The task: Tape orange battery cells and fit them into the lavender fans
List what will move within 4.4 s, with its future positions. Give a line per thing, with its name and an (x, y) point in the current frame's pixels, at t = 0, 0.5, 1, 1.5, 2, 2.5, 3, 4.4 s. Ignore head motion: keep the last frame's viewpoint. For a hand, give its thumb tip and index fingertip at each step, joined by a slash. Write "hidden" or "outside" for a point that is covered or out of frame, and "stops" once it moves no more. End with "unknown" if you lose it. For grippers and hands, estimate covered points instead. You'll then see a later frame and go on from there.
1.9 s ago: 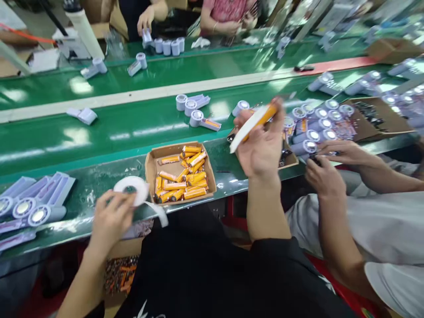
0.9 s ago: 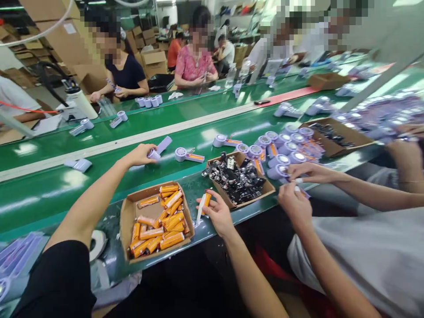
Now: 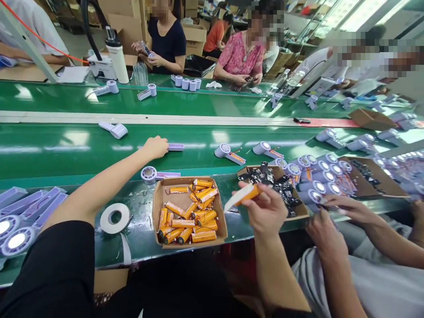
white tape roll: (115, 218) (115, 218) (115, 218) (115, 218) (115, 218) (115, 218) (125, 232) (157, 226)
lavender fan: (170, 147) (174, 156) (179, 156) (183, 157) (184, 156) (218, 153) stops
orange battery cell: (246, 194) (187, 145) (185, 152) (190, 152) (186, 157) (228, 154) stops
left hand: (164, 156)/(166, 154) (173, 153)/(173, 154) (178, 151)/(178, 151) (183, 151)/(183, 151) (186, 150)/(187, 150) (158, 168)/(159, 162) (123, 243)/(127, 241) (145, 239)/(161, 230)
right hand: (238, 200)/(254, 188) (179, 147)/(184, 139) (182, 158)/(181, 150) (187, 158)/(188, 150) (186, 162)/(184, 157) (206, 168)/(200, 162) (153, 285)/(155, 262) (180, 233)/(171, 209)

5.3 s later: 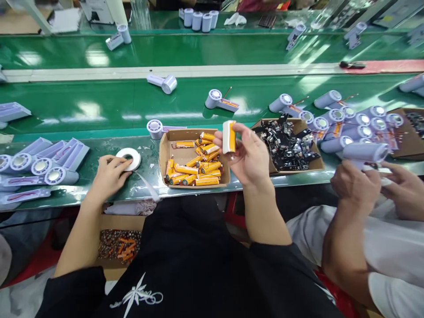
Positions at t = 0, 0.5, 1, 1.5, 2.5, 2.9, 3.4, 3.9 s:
lavender fan: (163, 129) (170, 127) (175, 109) (181, 112) (186, 103) (202, 99) stops
lavender fan: (163, 83) (163, 83) (163, 83) (163, 83) (163, 83) (188, 73) (147, 79) (154, 134)
orange battery cell: (230, 137) (234, 136) (209, 93) (192, 99) (201, 107) stops
left hand: (131, 174)/(137, 163) (162, 129)/(163, 131) (168, 116)/(171, 116) (175, 116)/(177, 117) (187, 104)/(189, 104) (201, 90)/(196, 73) (143, 103)/(151, 89) (129, 168)/(141, 159)
right hand: (243, 128)/(229, 121) (227, 137)/(222, 139) (200, 105)/(202, 93) (187, 108)/(187, 98) (201, 104)/(197, 106) (236, 174)/(227, 172) (234, 172)/(227, 170) (237, 171)/(233, 170)

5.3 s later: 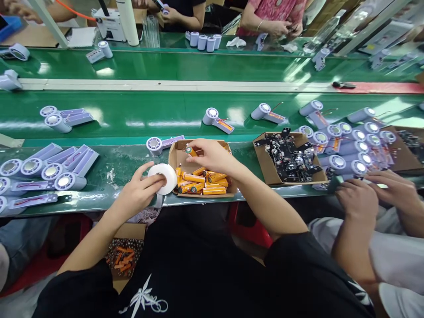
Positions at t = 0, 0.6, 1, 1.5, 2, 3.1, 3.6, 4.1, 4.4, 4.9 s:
white tape roll: (162, 178) (180, 173) (180, 173) (183, 186) (140, 173) (138, 170) (138, 170) (133, 171) (130, 171) (126, 172)
lavender fan: (163, 143) (163, 143) (163, 143) (163, 143) (163, 143) (180, 122) (183, 125) (183, 121) (191, 121) (203, 118)
orange battery cell: (192, 152) (200, 166) (212, 165) (214, 171) (279, 164) (210, 108) (187, 122) (184, 119) (205, 120) (205, 120)
left hand: (152, 185)/(166, 184) (169, 182)/(182, 176) (185, 187)/(188, 176) (179, 195)/(189, 187) (139, 189)/(144, 178) (176, 124)/(175, 124) (182, 120)/(181, 121) (186, 117)/(185, 118) (188, 115)/(187, 113) (126, 186)/(128, 180)
right hand: (185, 162)/(183, 154) (194, 171)/(193, 156) (204, 166)/(209, 150) (205, 175)/(209, 158) (276, 169)/(289, 153) (203, 121)/(203, 105) (187, 126)/(183, 121) (182, 127)/(184, 126) (207, 117)/(202, 119) (237, 207)/(230, 209)

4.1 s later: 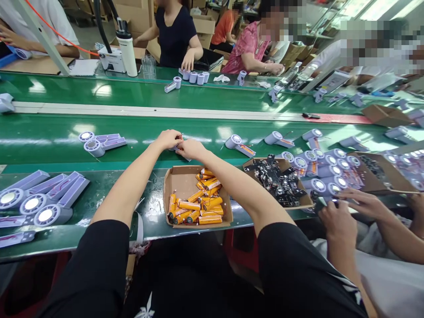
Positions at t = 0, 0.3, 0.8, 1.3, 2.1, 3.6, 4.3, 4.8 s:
white tape roll: (128, 201) (125, 202) (120, 202) (147, 210) (166, 214) (136, 202) stops
lavender fan: (179, 148) (186, 150) (223, 150) stops
lavender fan: (104, 146) (104, 146) (104, 146) (104, 146) (104, 146) (147, 146) (166, 156) (171, 157)
orange battery cell: (180, 147) (230, 152) stops
orange battery cell: hidden hidden hidden hidden (216, 205) (234, 197) (197, 140) (180, 150)
left hand: (181, 143)/(181, 144) (184, 142)/(182, 140) (117, 217)/(121, 209) (141, 222)/(149, 219) (154, 222)/(171, 215) (145, 152)/(143, 146) (166, 149)/(164, 151) (171, 150)/(170, 152)
right hand: (178, 152)/(180, 151) (202, 147)/(197, 148) (235, 243)/(228, 244) (162, 288)/(169, 282) (201, 204)/(193, 187) (230, 198)/(235, 183) (190, 147)/(195, 132) (180, 156)/(177, 145)

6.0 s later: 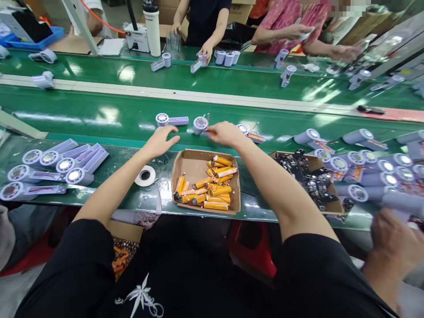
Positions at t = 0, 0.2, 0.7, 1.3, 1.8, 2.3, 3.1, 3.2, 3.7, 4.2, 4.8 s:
white tape roll: (145, 176) (144, 176) (145, 173) (146, 186) (137, 180) (158, 181) (156, 175) (158, 178) (163, 180) (174, 186) (162, 199)
lavender fan: (202, 126) (220, 128) (224, 129) (271, 128) stops
orange battery cell: (207, 133) (220, 135) (225, 138) (272, 135) stops
orange battery cell: hidden hidden hidden hidden hidden hidden (183, 185) (179, 185) (197, 176) (191, 186) (293, 162)
left hand: (177, 139)/(177, 136) (147, 173)/(149, 169) (143, 184)/(150, 177) (139, 192)/(152, 189) (144, 189)/(145, 186) (152, 189)/(159, 189) (155, 185)/(159, 182) (155, 187)/(160, 184) (155, 189)/(164, 187) (162, 192)/(178, 189) (157, 208)/(165, 206)
right hand: (207, 137)/(204, 132) (218, 128)/(220, 130) (212, 127)/(219, 128) (155, 221)/(162, 217) (160, 241)/(165, 238) (195, 198)/(189, 191) (188, 188)/(181, 181) (185, 190)/(175, 184) (193, 178)/(185, 169) (193, 187)/(185, 180) (275, 162)/(276, 154)

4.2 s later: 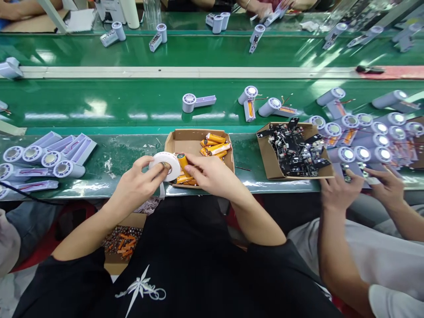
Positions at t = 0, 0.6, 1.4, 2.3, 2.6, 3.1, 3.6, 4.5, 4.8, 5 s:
white tape roll: (166, 166) (155, 181) (122, 158) (122, 158) (122, 158) (122, 158) (125, 157) (146, 170) (159, 173) (164, 172)
lavender fan: (197, 102) (197, 102) (209, 104) (209, 112) (209, 115) (219, 104) (231, 114) stops
orange battery cell: (184, 164) (288, 124) (253, 165) (216, 107) (213, 113) (239, 113) stops
left hand: (157, 175)/(172, 170) (153, 191)/(160, 188) (205, 113)/(204, 107) unknown
right hand: (186, 166)/(178, 160) (269, 129)/(271, 122) (245, 167)/(249, 160) (214, 117)/(210, 108) (209, 122)/(207, 114) (224, 121)/(218, 118) (250, 180)/(241, 183) (177, 197)/(174, 193) (181, 177)/(173, 174) (182, 177)/(174, 179)

